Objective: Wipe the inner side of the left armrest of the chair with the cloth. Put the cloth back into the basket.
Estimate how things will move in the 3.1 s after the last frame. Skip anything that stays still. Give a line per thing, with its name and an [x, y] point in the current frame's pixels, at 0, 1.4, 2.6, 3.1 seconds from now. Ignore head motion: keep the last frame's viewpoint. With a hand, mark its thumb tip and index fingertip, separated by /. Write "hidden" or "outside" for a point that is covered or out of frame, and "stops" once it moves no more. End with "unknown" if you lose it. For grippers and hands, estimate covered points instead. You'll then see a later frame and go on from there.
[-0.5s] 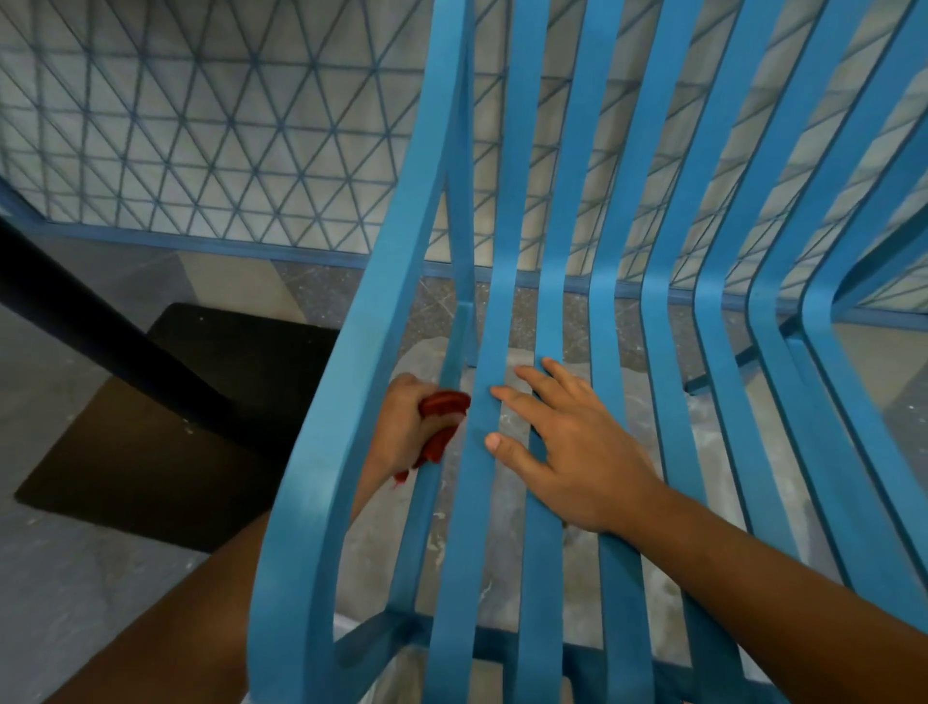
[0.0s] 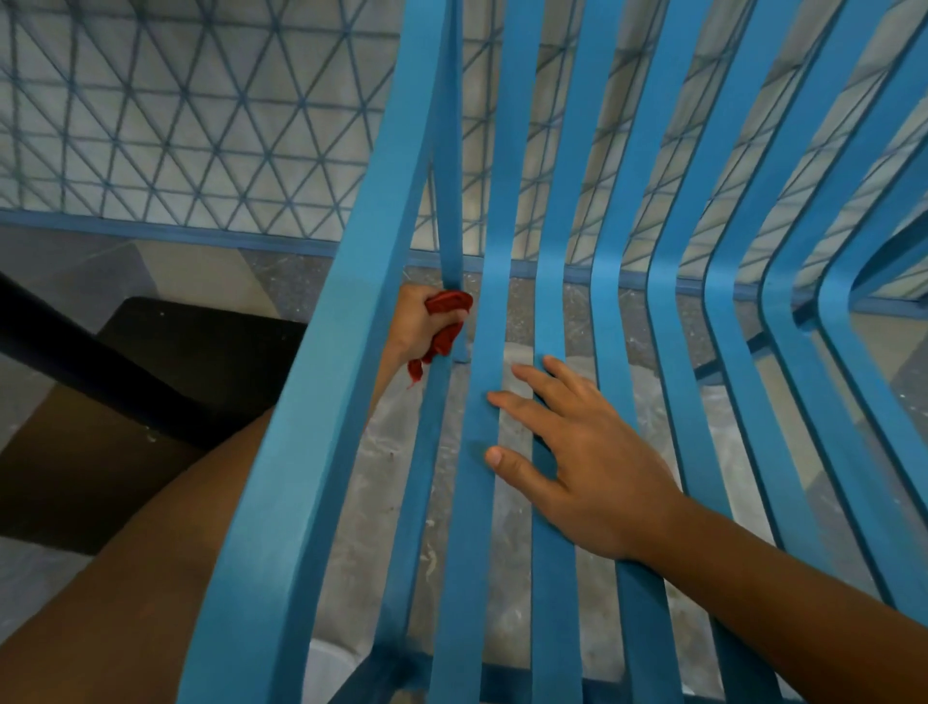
red cloth: [442, 327] outside hidden outside
left hand: [460, 314]/[455, 314] outside unknown
right hand: [495, 448]/[488, 385] [726, 680]/[680, 582] unknown

